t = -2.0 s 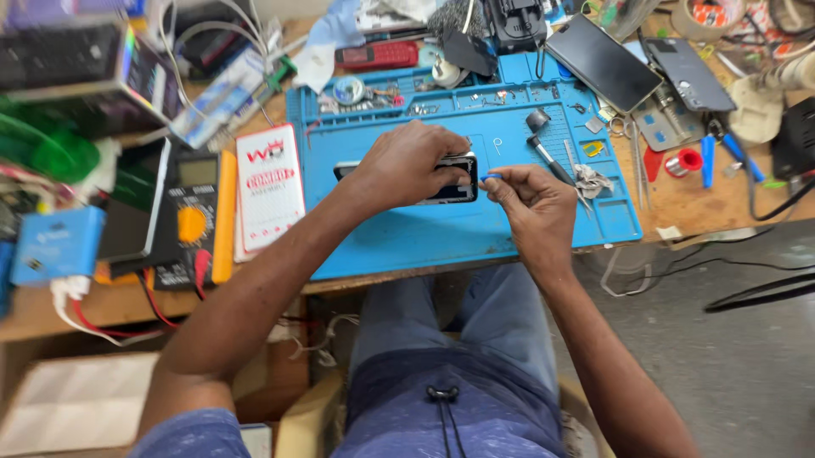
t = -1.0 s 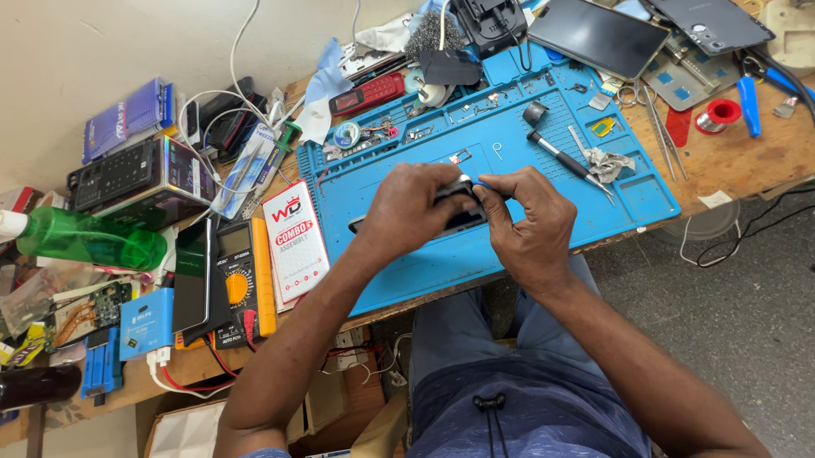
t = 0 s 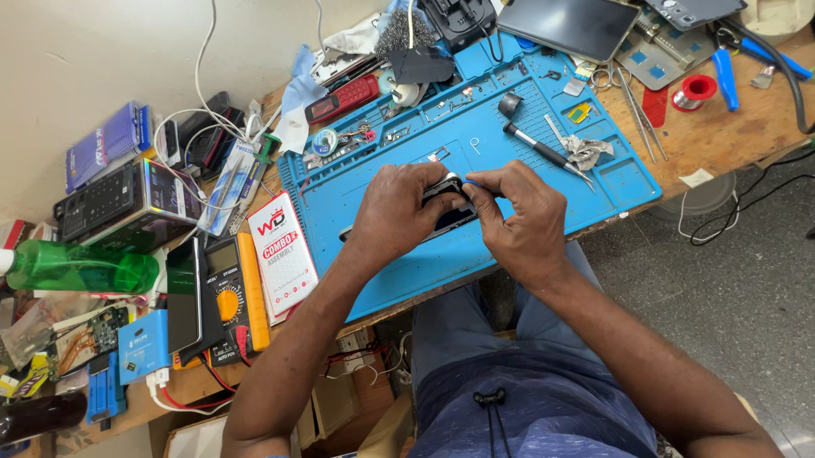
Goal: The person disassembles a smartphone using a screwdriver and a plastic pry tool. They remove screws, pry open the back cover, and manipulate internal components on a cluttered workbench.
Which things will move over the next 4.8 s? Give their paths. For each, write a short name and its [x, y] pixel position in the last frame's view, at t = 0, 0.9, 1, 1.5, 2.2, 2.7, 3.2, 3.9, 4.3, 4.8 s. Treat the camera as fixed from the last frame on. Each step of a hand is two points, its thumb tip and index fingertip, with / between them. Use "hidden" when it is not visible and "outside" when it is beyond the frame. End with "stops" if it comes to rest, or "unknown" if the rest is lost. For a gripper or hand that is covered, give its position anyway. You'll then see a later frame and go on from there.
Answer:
opened smartphone: [413, 220] [409, 219] [408, 223] [410, 221] [411, 227] [410, 226] [405, 223] [409, 186] [412, 204] [413, 190]
blue plastic pry pick: [469, 182] [469, 182] [464, 189] [483, 182] [478, 191] [485, 185] [491, 179] hidden hidden [481, 185]
left hand: [467, 201]/[442, 192] [465, 204]/[447, 195] [466, 208]/[452, 197] [452, 208]/[444, 197] [453, 209]/[446, 197] [450, 206]/[445, 198] [451, 210]/[442, 198] [444, 226]/[455, 201] [388, 240]/[380, 166] [373, 205]/[386, 172]
right hand: [467, 187]/[473, 179] [472, 189]/[473, 181] [471, 190]/[468, 183] [482, 191]/[482, 182] [479, 196]/[478, 187] [478, 202]/[457, 195] [496, 186]/[488, 169] [476, 192]/[466, 175] [478, 193]/[466, 176] [465, 148]/[449, 124]

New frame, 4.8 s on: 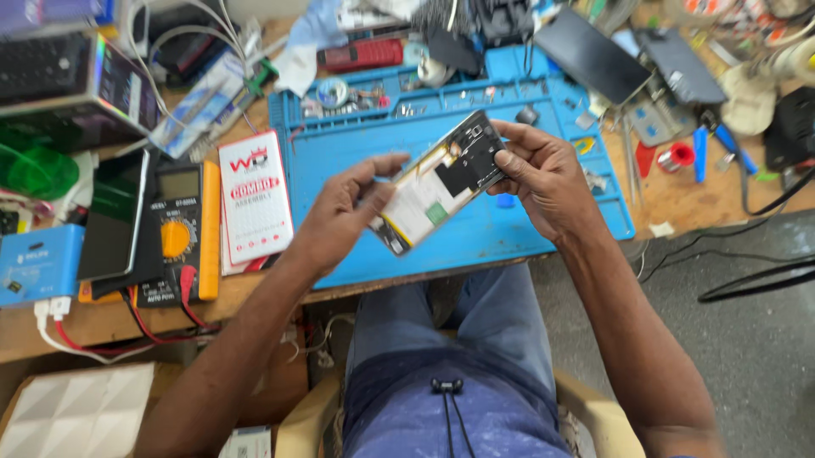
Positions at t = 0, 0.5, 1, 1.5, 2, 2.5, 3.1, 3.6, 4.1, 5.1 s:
opened smartphone: [437, 182] [396, 129] [391, 138] [395, 141] [396, 141] [373, 150] [373, 148] [366, 176] [348, 165] [343, 169]
black and silver screwdriver: [546, 165] [546, 165] [546, 165] [546, 165] [546, 165] [546, 165] [546, 165] [546, 165] [546, 165] [535, 141]
left hand: [402, 187]/[412, 154] [402, 156]/[378, 106] [418, 173]/[372, 117] [441, 189]/[371, 111] [436, 184]/[366, 105] [397, 170]/[347, 133] [401, 172]/[347, 132] [342, 176]/[377, 168] [315, 199]/[382, 163] [303, 188]/[350, 144]
right hand: [499, 155]/[487, 126] [443, 206]/[432, 176] [438, 216]/[432, 174] [441, 218]/[445, 156] [439, 213]/[444, 146] [421, 221]/[422, 165] [417, 212]/[425, 168] [411, 220]/[409, 193] [444, 225]/[449, 199] [534, 149]/[548, 144]

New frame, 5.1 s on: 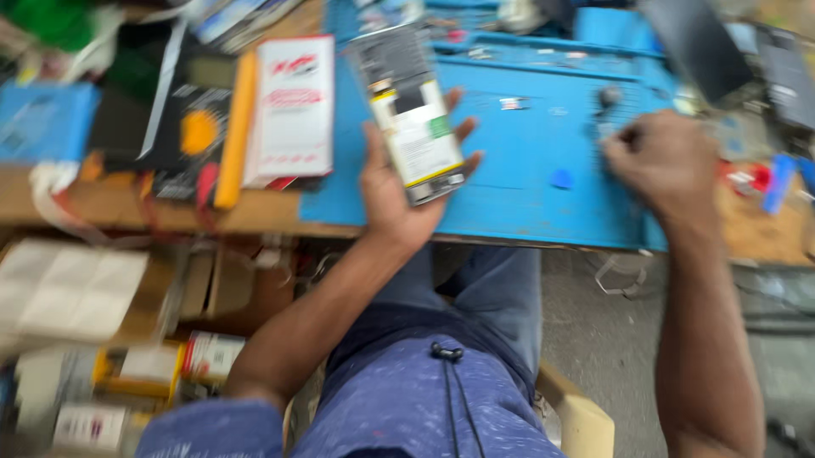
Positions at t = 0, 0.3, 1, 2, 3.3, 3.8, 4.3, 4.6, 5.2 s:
opened smartphone: [407, 114] [408, 131] [406, 130] [416, 101] [432, 10] [441, 7] stops
black and silver screwdriver: [609, 137] [632, 127] [509, 182] [510, 168] [511, 97] [506, 109] [504, 102] [504, 104] [504, 115]
left hand: [359, 124]/[422, 87] [363, 136]/[422, 102] [367, 137]/[420, 104] [383, 111]/[432, 82] [402, 14]/outside [406, 17]/[458, 3] [409, 19]/[462, 8] stops
right hand: [605, 146]/[619, 144] [633, 130]/[676, 99] [485, 187]/[560, 156] [521, 164]/[524, 151] [505, 109]/[508, 60] [518, 100]/[515, 77] [512, 106]/[518, 66] [516, 105]/[521, 71] [523, 106]/[518, 83]

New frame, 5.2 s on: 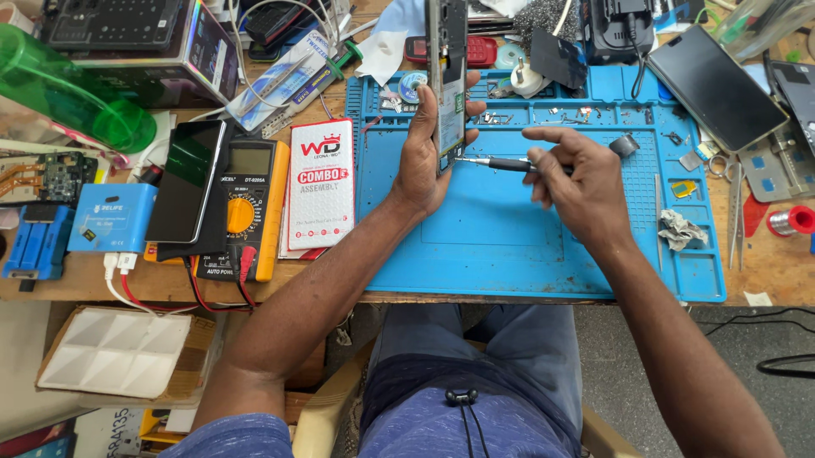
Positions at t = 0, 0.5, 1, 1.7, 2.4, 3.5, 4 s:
opened smartphone: [447, 81] [439, 77] [442, 83] [442, 85] [458, 84] [425, 85] [436, 91]
black and silver screwdriver: [514, 164] [534, 206] stops
left hand: [419, 91]/[469, 68] [407, 88]/[453, 62] [410, 97]/[464, 69] [412, 99]/[460, 65] [429, 103]/[474, 71] [429, 89]/[395, 50] [451, 93]/[390, 52]
right hand: [532, 154]/[526, 133] [546, 210]/[542, 184] [466, 163]/[467, 132] [480, 156]/[496, 109] [465, 163]/[473, 108] [484, 157]/[477, 134] [488, 156]/[486, 139]

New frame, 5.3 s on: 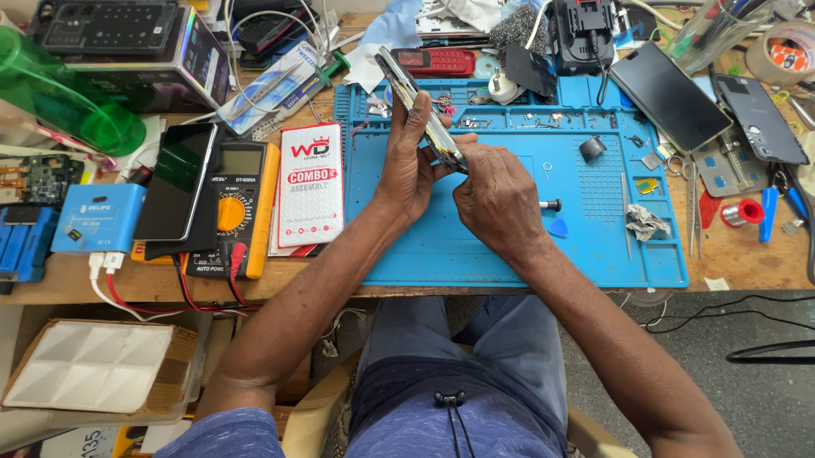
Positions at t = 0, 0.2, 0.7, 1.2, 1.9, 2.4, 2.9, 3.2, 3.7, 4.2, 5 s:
opened smartphone: [422, 109] [425, 106] [439, 94] [462, 180] [459, 176] [459, 162] [465, 164] [468, 159] [467, 162] [431, 168] [379, 187]
left hand: [420, 101]/[425, 89] [409, 99]/[438, 88] [374, 112]/[458, 61] [480, 174]/[489, 94] [496, 184]/[479, 90] [501, 186]/[481, 96] [511, 194]/[488, 105] [490, 158]/[488, 106] [477, 150]/[482, 114] [442, 132]/[412, 96] [351, 171]/[355, 123]
right hand: [475, 176]/[462, 150] [481, 171]/[467, 138] [498, 139]/[488, 129] [503, 122]/[500, 95] [515, 109]/[502, 92] [505, 119]/[494, 98] [516, 125]/[501, 108] [515, 136]/[503, 106] [490, 157]/[493, 101] [451, 221]/[462, 138] [427, 236]/[426, 197]

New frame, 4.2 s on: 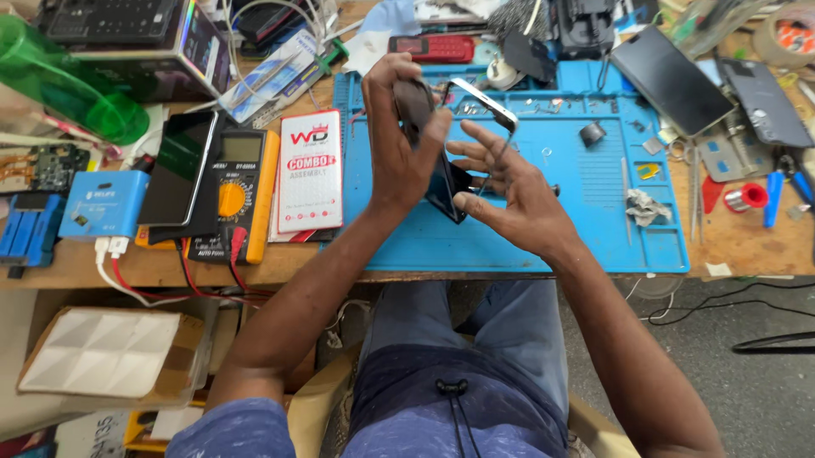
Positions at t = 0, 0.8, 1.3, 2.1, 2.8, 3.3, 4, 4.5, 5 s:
opened smartphone: [436, 148] [381, 167] [377, 174] [445, 212] [461, 217] [466, 224] [468, 218] stops
crumpled white tissue: [647, 207] [647, 207] [647, 207] [647, 207] [647, 207] [647, 207] [647, 207] [624, 208] [658, 148]
left hand: [447, 109]/[416, 72] [355, 149]/[358, 101] [332, 176]/[351, 117] [362, 176]/[400, 168] [425, 255]/[424, 180] [430, 261]/[434, 186] [438, 260]/[441, 174] [452, 252]/[455, 168] [436, 256]/[438, 177]
right hand: [456, 201]/[468, 117] [432, 218]/[431, 178] [418, 246]/[431, 172] [492, 257]/[487, 176] [505, 256]/[515, 180] [539, 211]/[537, 193] [665, 154]/[657, 138] [635, 201]/[651, 199] [695, 203]/[698, 191]

